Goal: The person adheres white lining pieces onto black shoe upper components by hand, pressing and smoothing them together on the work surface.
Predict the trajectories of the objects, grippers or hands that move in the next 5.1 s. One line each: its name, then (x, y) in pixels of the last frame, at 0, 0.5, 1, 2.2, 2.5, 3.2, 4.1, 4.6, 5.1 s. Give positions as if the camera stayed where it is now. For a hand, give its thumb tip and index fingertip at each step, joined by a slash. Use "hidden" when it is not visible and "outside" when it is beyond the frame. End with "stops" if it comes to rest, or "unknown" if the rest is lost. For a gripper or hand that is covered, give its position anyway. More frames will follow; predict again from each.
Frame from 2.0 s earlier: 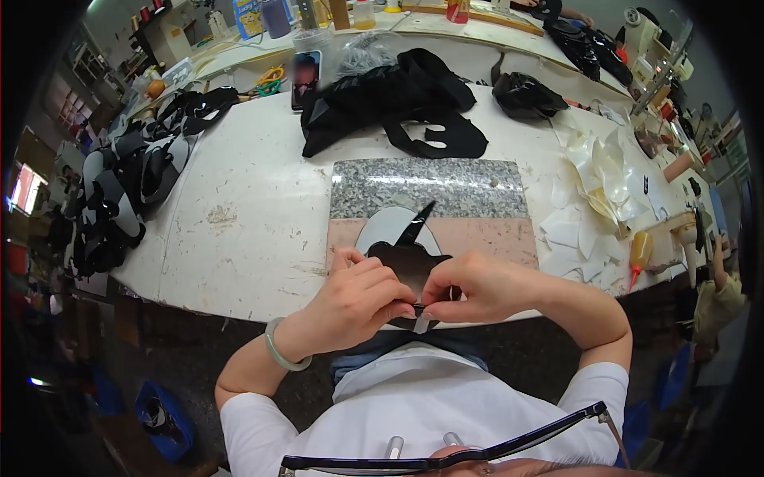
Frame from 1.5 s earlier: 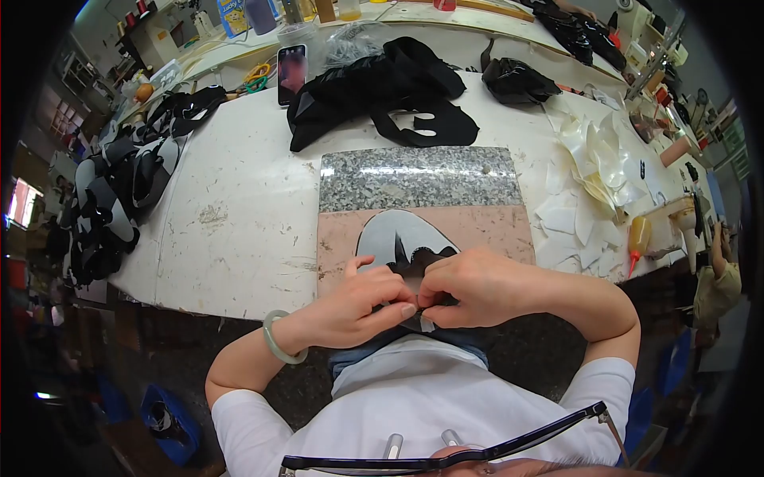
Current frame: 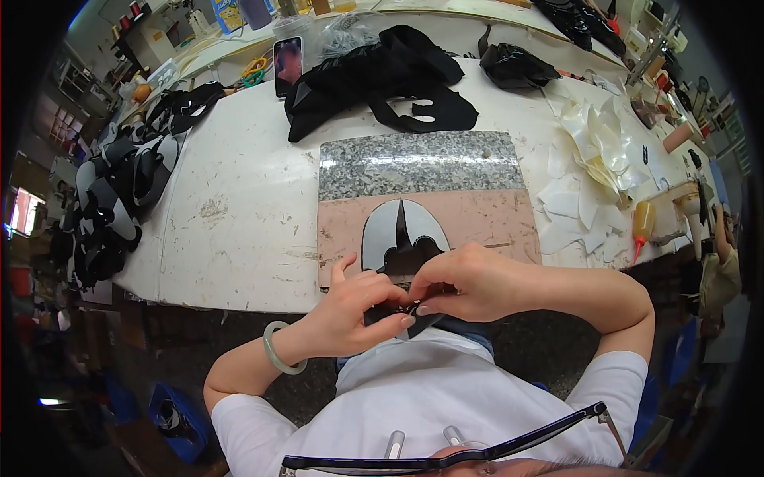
black shoe upper with grey toe lining: (403, 256) (391, 256) (388, 256) (370, 251) (373, 247) (378, 253) (376, 256) (403, 265) (462, 298)
left hand: (404, 318)/(406, 310) (390, 312)/(393, 305) (388, 305)/(387, 303) (384, 307)/(388, 302) (393, 311)/(396, 305) (388, 323)/(389, 316) (400, 326)/(405, 315) (414, 339)/(407, 334) (458, 290)/(471, 274)
right hand: (429, 312)/(420, 298) (418, 309)/(411, 287) (415, 315)/(407, 287) (419, 300)/(408, 276) (418, 302)/(407, 295) (419, 315)/(415, 313) (425, 323)/(425, 317) (439, 343)/(455, 333) (511, 278)/(485, 275)

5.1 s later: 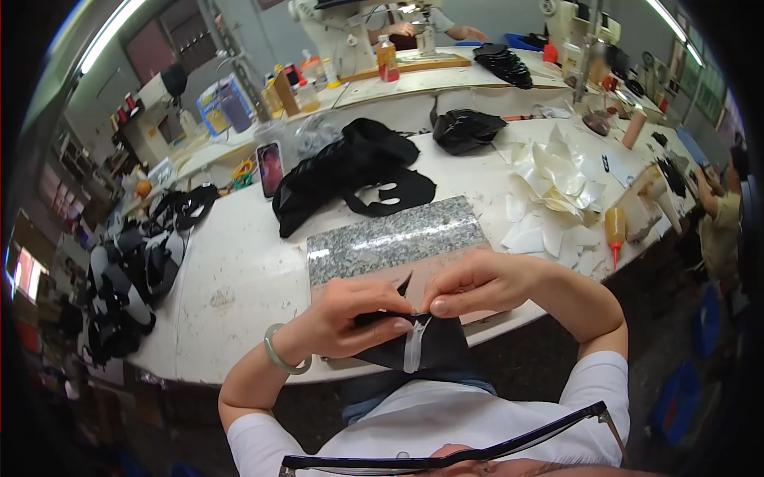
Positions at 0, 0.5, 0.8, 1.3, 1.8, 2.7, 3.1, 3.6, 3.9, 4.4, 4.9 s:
black shoe upper with grey toe lining: (406, 334) (448, 277) (444, 258) (422, 255) (424, 249) (421, 253) (413, 263) (390, 271) (387, 276) (394, 267) (377, 264)
white heel lining piece: hidden hidden hidden (556, 207) (461, 287) (453, 292) (437, 307) (421, 324) (417, 331) (406, 321) (403, 310)
left hand: (402, 329)/(409, 316) (432, 343)/(438, 335) (414, 312)/(420, 309) (411, 295)/(411, 289) (427, 281)/(434, 274) (438, 299)/(436, 292) (419, 321)/(421, 314) (408, 338)/(410, 320) (403, 341)/(405, 321) (396, 328)/(389, 338) (399, 323)/(404, 314)
right hand: (437, 311)/(425, 315) (449, 344)/(445, 339) (514, 270)/(520, 235) (590, 202)/(585, 198) (484, 242)/(473, 233) (476, 258)/(469, 243) (445, 297)/(446, 255) (421, 313)/(426, 261) (415, 318)/(409, 278) (404, 307)/(402, 268) (401, 314)/(398, 265)

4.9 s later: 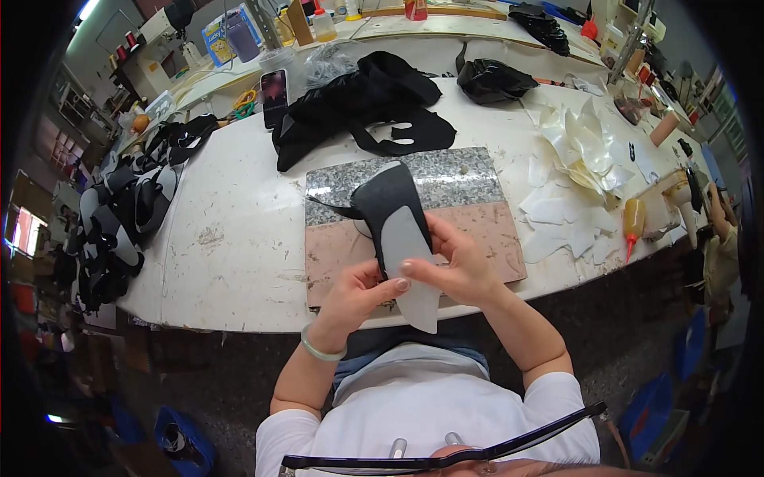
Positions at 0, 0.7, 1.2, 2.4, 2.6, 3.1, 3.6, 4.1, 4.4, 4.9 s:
black shoe upper with grey toe lining: (386, 209) (434, 241) (382, 242) (351, 229) (357, 222) (353, 224) (356, 240) (373, 219) (373, 217) (364, 217)
white heel lining piece: (409, 267) (449, 301) (422, 286) (407, 265) (403, 259) (402, 261) (402, 270) (399, 271) (395, 288) (385, 284)
left hand: (403, 282)/(410, 272) (440, 324)/(439, 319) (426, 294)/(427, 277) (403, 278)/(409, 270) (403, 274)/(407, 269) (402, 270)/(409, 260) (409, 282)/(408, 273) (396, 295)/(398, 282) (385, 301)/(388, 288) (379, 300)/(373, 301)
right hand: (407, 272)/(410, 213) (522, 341)/(512, 325) (449, 317)/(454, 309) (429, 283)/(429, 280) (425, 283)/(426, 280) (423, 282)/(432, 284) (418, 279)/(428, 284) (405, 293)/(406, 257) (402, 301)/(395, 269) (389, 303)/(384, 270)

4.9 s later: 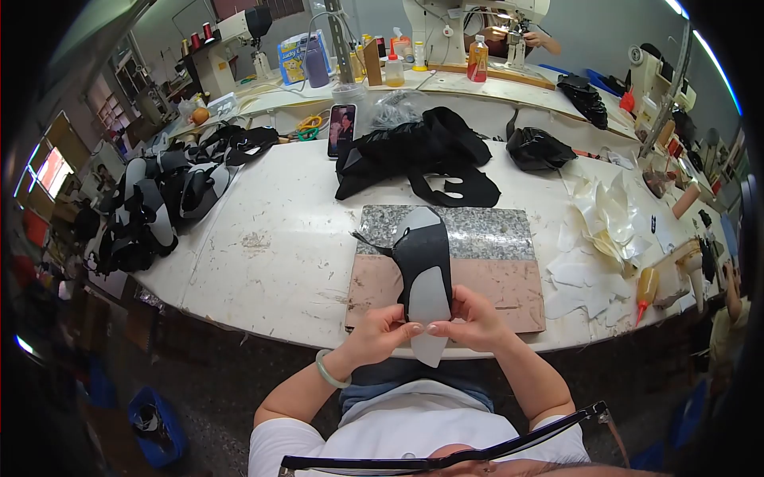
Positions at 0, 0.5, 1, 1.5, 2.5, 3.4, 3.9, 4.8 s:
black shoe upper with grey toe lining: (421, 253) (420, 249) (387, 241) (414, 261) (404, 276) (415, 257) (407, 258) (421, 254)
white heel lining piece: (429, 314) (422, 304) (401, 286) (418, 292) (419, 299) (414, 294) (411, 289) (429, 313)
left hand: (420, 327)/(412, 328) (412, 314)/(404, 325) (390, 293)/(401, 287) (420, 306)/(423, 293) (430, 300)/(429, 289) (422, 297)/(422, 291) (421, 299)/(423, 289) (421, 315)/(427, 300)
right hand: (432, 329)/(430, 301) (422, 315)/(426, 292) (442, 296)/(437, 276) (438, 315)/(458, 294) (443, 299)/(448, 299) (426, 299)/(436, 300) (431, 292)/(434, 291) (437, 312)/(439, 289)

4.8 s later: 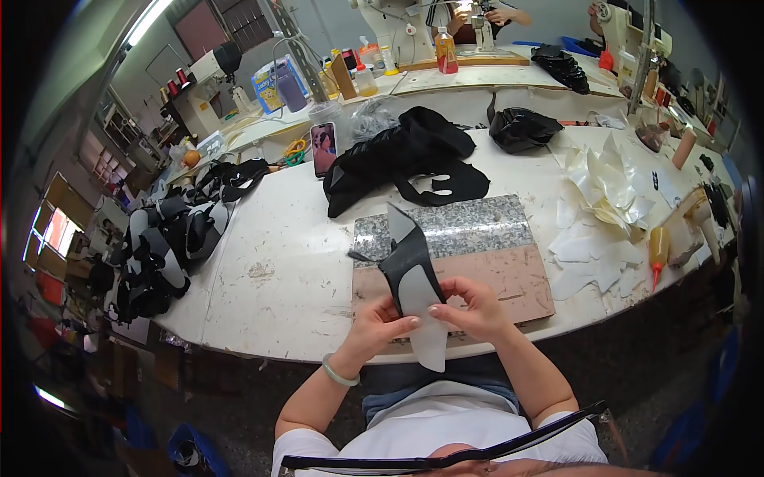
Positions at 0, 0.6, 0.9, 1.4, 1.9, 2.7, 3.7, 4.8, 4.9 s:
black shoe upper with grey toe lining: (407, 260) (408, 261) (411, 259) (411, 257) (417, 257) (405, 261) (438, 244) (410, 264) (402, 265)
white heel lining piece: (424, 316) (421, 315) (420, 301) (418, 306) (420, 299) (421, 297) hidden hidden hidden
left hand: (416, 320)/(421, 303) (412, 328)/(416, 325) (411, 319)/(411, 319) (410, 315)/(416, 316) (410, 310)/(414, 310) (411, 298)/(412, 288) (438, 288)/(410, 244) (414, 282)/(421, 284) (411, 282)/(416, 282)
right hand: (431, 315)/(430, 291) (428, 327)/(425, 295) (426, 316)/(427, 288) (428, 317)/(428, 285) (424, 309)/(431, 284) (428, 295)/(430, 285) (446, 264)/(438, 234) (430, 280)/(420, 275) (422, 284)/(412, 273)

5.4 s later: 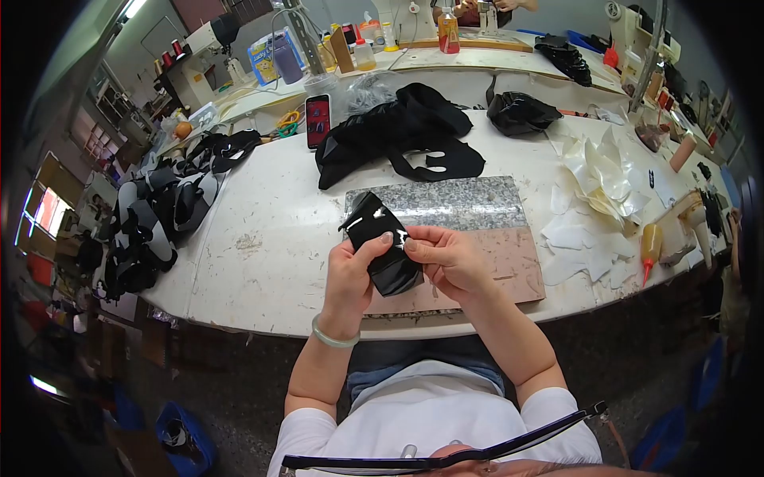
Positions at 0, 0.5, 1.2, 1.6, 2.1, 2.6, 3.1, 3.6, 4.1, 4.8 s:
black shoe upper with grey toe lining: (382, 242) (399, 235) (419, 228) (425, 199) (432, 230) (424, 250) (418, 247) (424, 261) (440, 257) (473, 253)
left hand: (383, 238)/(392, 231) (384, 237)/(389, 249) (410, 251)/(417, 252) (416, 268)/(409, 262) (416, 276)/(421, 276) (398, 239)/(413, 246) (409, 253)/(410, 248) (397, 280)/(384, 237) (383, 265)/(388, 256) (401, 262)/(399, 239)
right hand: (412, 240)/(402, 233) (433, 213)/(418, 214) (433, 250)/(433, 221) (436, 282)/(439, 236) (429, 278)/(435, 251) (442, 247)/(434, 236) (439, 251)/(429, 236) (397, 301)/(391, 289) (413, 286)/(407, 266) (409, 254)/(411, 241)

